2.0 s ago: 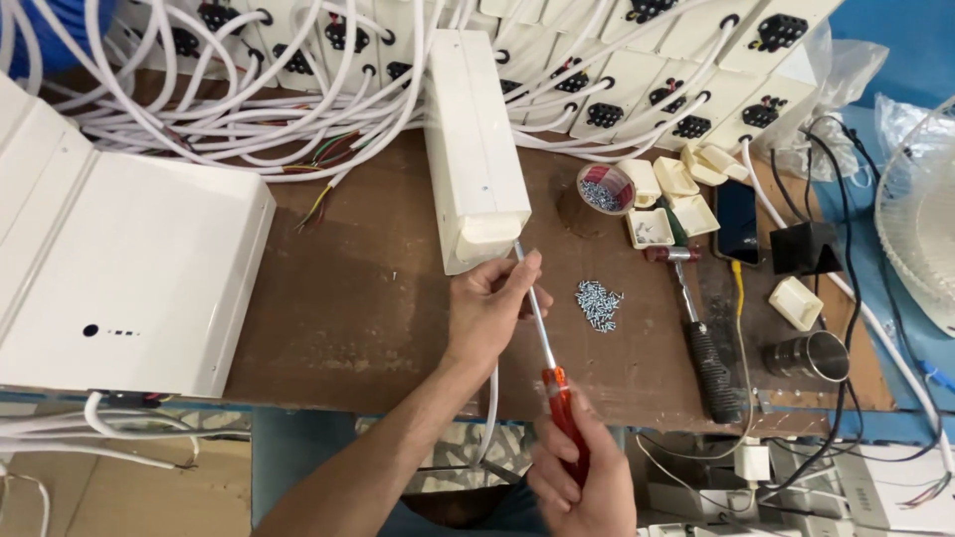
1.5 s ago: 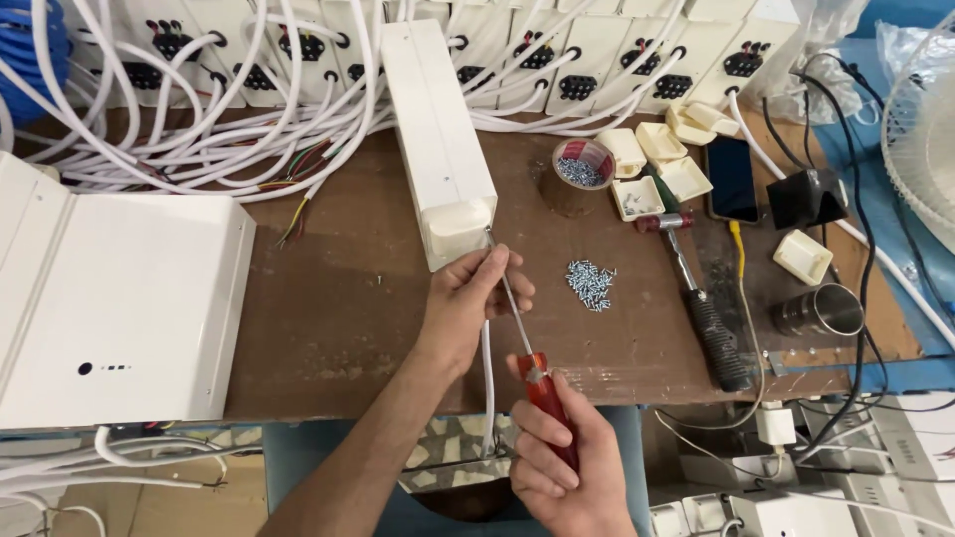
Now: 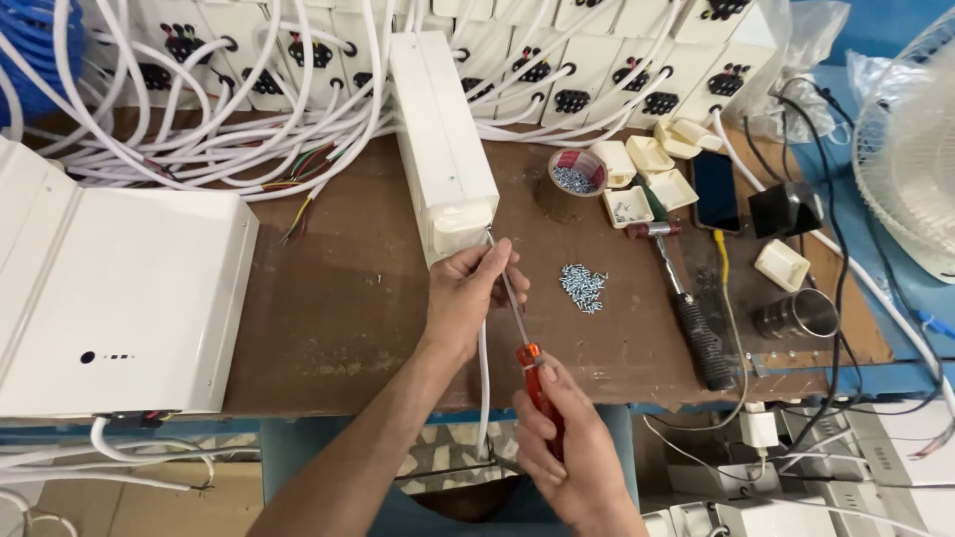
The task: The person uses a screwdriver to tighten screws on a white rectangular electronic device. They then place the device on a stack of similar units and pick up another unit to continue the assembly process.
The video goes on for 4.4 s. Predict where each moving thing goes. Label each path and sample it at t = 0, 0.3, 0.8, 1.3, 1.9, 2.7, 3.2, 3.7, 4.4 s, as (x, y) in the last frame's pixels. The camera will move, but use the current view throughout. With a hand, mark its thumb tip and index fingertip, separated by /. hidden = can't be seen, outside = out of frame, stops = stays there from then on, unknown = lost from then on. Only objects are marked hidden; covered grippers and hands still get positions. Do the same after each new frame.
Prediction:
red-handled screwdriver: (528, 352) (515, 376) (402, 337) (405, 337) (402, 340) (472, 389) (469, 369) stops
left hand: (502, 246)/(515, 262) (496, 284)/(512, 293) (385, 262)/(402, 277) (389, 263)/(406, 274) (388, 266)/(405, 275) (449, 303)/(472, 307) (445, 282)/(467, 290) (444, 274)/(461, 284) (448, 272)/(462, 287)
right hand: (548, 371)/(522, 355) (524, 412)/(508, 396) (468, 230)/(451, 250) (470, 226)/(450, 249) (464, 228)/(445, 247) (470, 427)/(481, 390) (463, 415)/(484, 367) (469, 395)/(481, 359) (474, 386)/(455, 363)

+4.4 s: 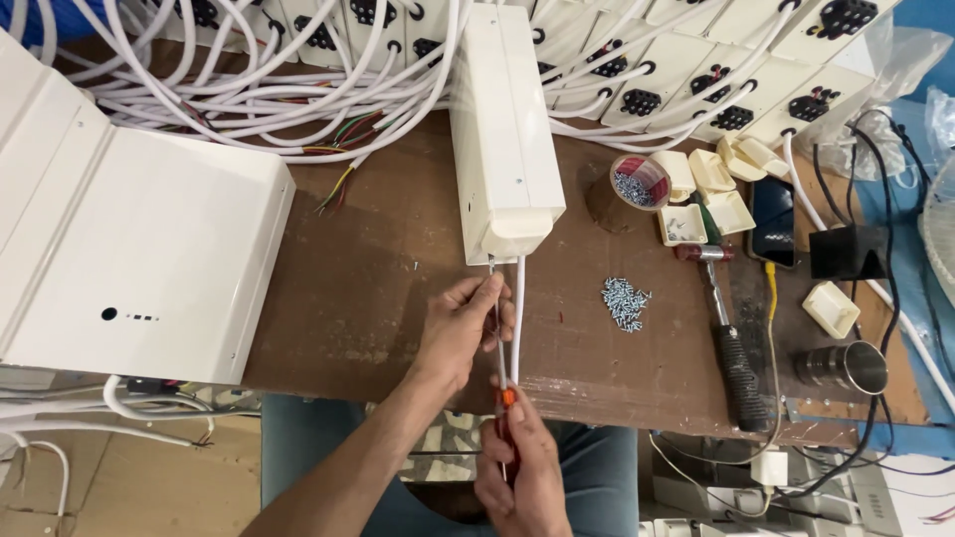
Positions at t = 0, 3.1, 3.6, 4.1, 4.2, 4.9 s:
red-handled screwdriver: (504, 385) (516, 387) (507, 388) (526, 431) (587, 392) (569, 295)
right hand: (512, 407)/(491, 377) (509, 407)/(516, 390) (532, 392)/(508, 390) (561, 431)/(532, 433) (582, 413)/(582, 401) (517, 233)/(483, 253)

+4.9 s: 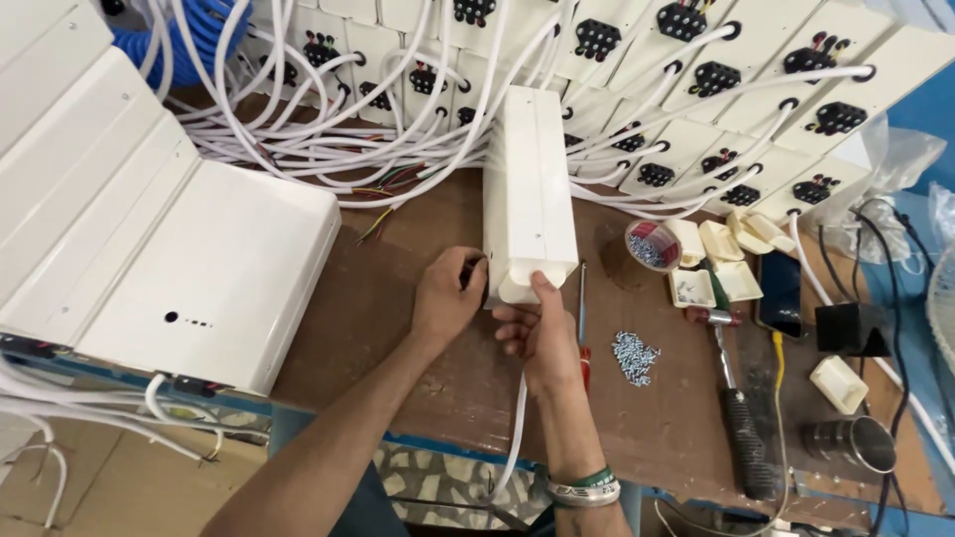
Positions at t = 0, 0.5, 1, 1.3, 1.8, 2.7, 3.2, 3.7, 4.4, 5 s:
white rectangular device with cable and cream terminal cover: (528, 194) (529, 198) (539, 204) (536, 201) (530, 319) (647, 452) outside outside outside outside
left hand: (481, 264)/(477, 258) (482, 266)/(479, 260) (479, 264)/(477, 256) (461, 254)/(463, 251) (455, 259)/(454, 246) (510, 390)/(506, 389) (721, 509)/(696, 512) outside outside outside
right hand: (542, 275)/(508, 292) (543, 276)/(512, 293) (509, 296)/(571, 276) (496, 273)/(562, 260) (505, 427)/(584, 388) (661, 522)/(631, 458) outside outside outside outside

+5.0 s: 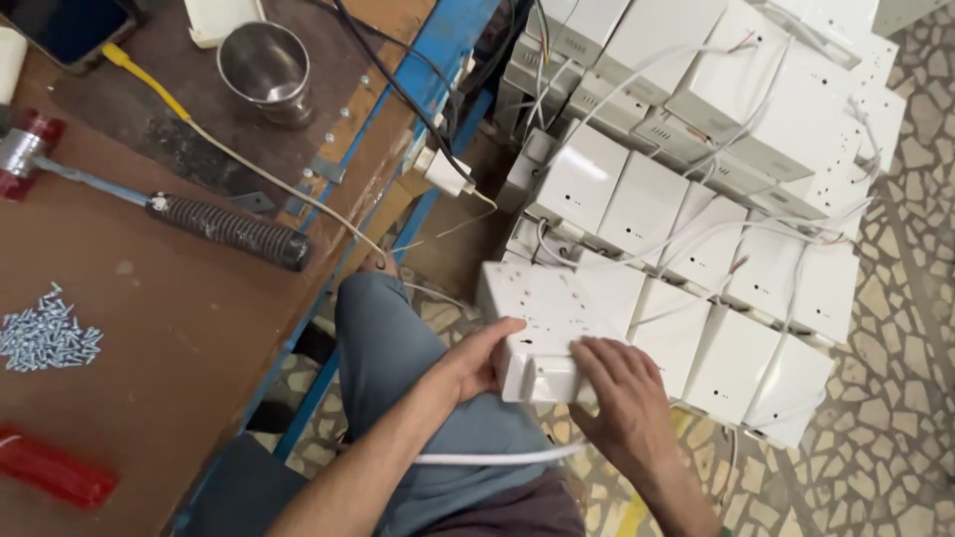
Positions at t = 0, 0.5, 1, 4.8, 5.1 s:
white rectangular device with cable and cream terminal cover: (540, 328) (524, 322) (539, 311) (509, 212) (509, 212)
left hand: (517, 323)/(530, 331) (510, 314)/(517, 323) (517, 295)/(520, 310) (440, 376)/(436, 348) unknown
right hand: (574, 412)/(569, 345) (561, 378)/(592, 359) (579, 350)/(573, 356) (441, 303)/(428, 280) (502, 333)/(479, 320)

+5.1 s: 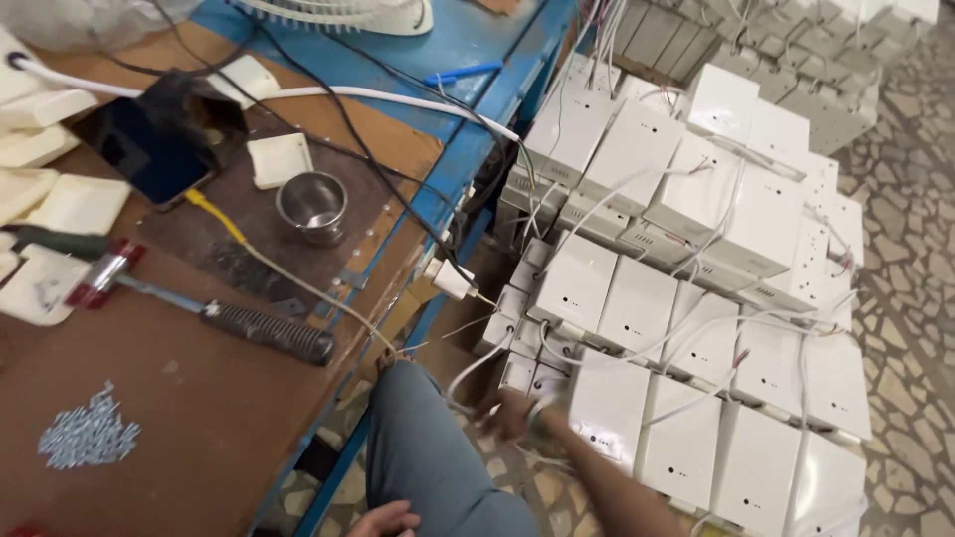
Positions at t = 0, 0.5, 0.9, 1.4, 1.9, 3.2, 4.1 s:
right hand: (498, 429)/(474, 419) (557, 245)/(548, 248) outside outside outside outside outside

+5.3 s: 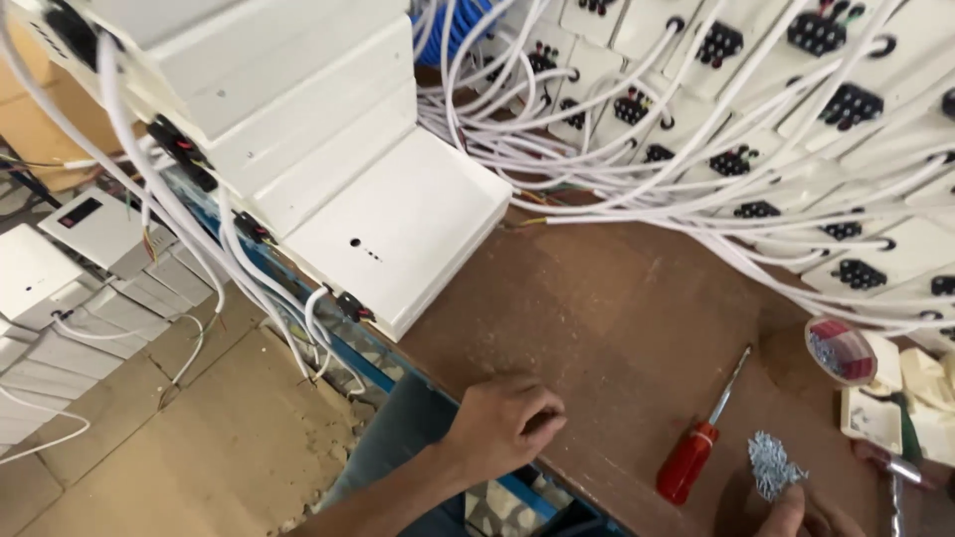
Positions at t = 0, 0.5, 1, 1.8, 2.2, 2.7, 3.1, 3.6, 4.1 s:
white rectangular device with cable and black terminal block: (400, 228) (400, 228) (432, 252) (448, 355) (509, 367) (670, 386) (653, 375) (641, 351) (647, 343)
left hand: (557, 421)/(547, 415) (366, 326)/(337, 299) (360, 326)/(359, 346) (384, 495)/(371, 508) (433, 501)/(413, 508) outside (441, 431)/(441, 423) (442, 364)/(439, 352) (513, 420)/(518, 394)

